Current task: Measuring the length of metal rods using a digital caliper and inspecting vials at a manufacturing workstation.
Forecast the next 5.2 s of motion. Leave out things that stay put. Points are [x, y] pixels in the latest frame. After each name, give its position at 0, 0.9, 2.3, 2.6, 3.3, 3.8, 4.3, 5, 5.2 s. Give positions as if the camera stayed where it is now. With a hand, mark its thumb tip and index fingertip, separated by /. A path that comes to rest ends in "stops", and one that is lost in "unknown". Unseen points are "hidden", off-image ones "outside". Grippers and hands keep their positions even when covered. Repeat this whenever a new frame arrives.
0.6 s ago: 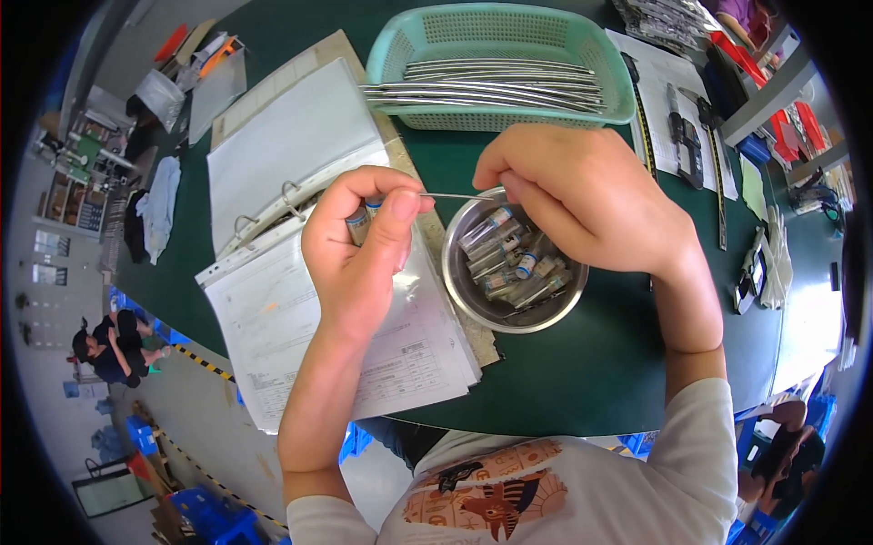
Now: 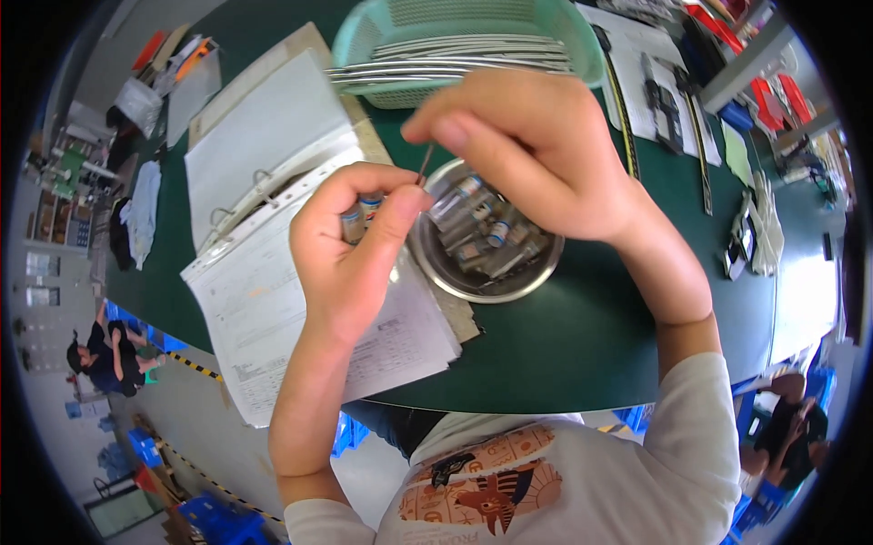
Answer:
thin metal gauge pin: [426, 161] [455, 68] [427, 98] [454, 90] [484, 108] hidden hidden hidden hidden
bunch of blue-labelled vials: [359, 218] [485, 226] [411, 193] [451, 181] [438, 185] [438, 182] [466, 194] [463, 191] [458, 194]
clear vial with beige label: hidden hidden [462, 186] [495, 192] [479, 146] [481, 140] [518, 162] [505, 159] [497, 167]
small translucent vial cap: hidden hidden hidden hidden hidden hidden [564, 66] [554, 79] [527, 88]
left hand: [414, 197]/[413, 186] [485, 282]/[477, 262] [455, 176]/[461, 142] [487, 167]/[480, 147] [472, 163]/[492, 145] [473, 162]/[490, 140] [506, 183]/[520, 170] [504, 177]/[519, 172] [503, 178]/[515, 175]
right hand: [444, 127]/[447, 130] [482, 35]/[503, 44] [458, 55]/[426, 86] [488, 42]/[451, 75] [497, 69]/[481, 95] [495, 75]/[467, 83] [607, 35]/[514, 32] [596, 62]/[523, 60] [571, 83]/[493, 75]

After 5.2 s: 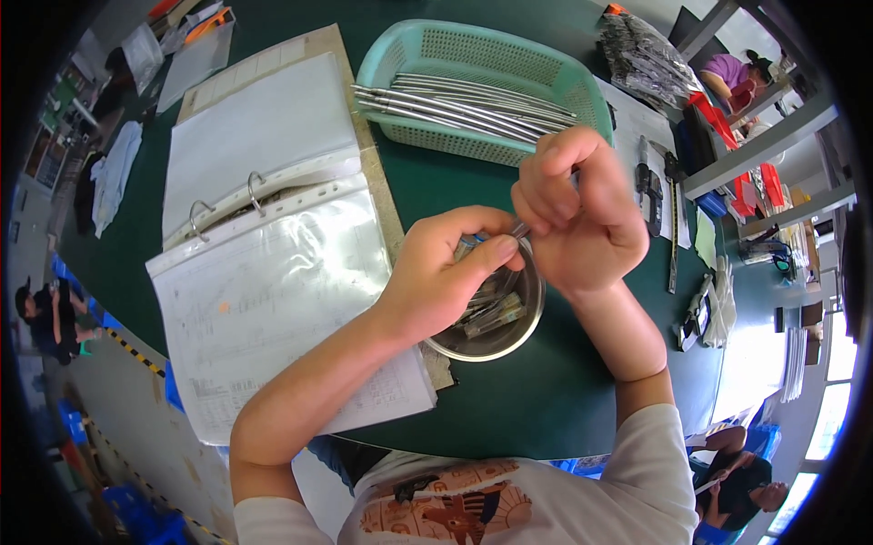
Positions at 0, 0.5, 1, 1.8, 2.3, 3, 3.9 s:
bunch of blue-labelled vials: [467, 245] [369, 249] [346, 230] [334, 237] [341, 245] [351, 241] [367, 261]
clear vial with beige label: [518, 233] [401, 182] [361, 206] [349, 202] [355, 208] [358, 208] [380, 236]
small translucent vial cap: [576, 174] [547, 140] [562, 221] [562, 210] hidden hidden hidden
clear vial with blue and white label: [488, 275] [488, 275] [488, 275] [488, 275] [488, 275] [488, 275] [485, 257]
left hand: [515, 242]/[522, 238] [381, 192]/[416, 141] [343, 186]/[363, 175] [333, 190]/[356, 177] [347, 187]/[369, 179] [351, 177]/[380, 179] [381, 190]/[404, 191]
right hand: [615, 181]/[548, 151] [582, 126]/[522, 94] [558, 227]/[553, 205] [563, 218]/[563, 204] [564, 230]/[557, 215] [531, 260]/[531, 248] [486, 255]/[472, 213]

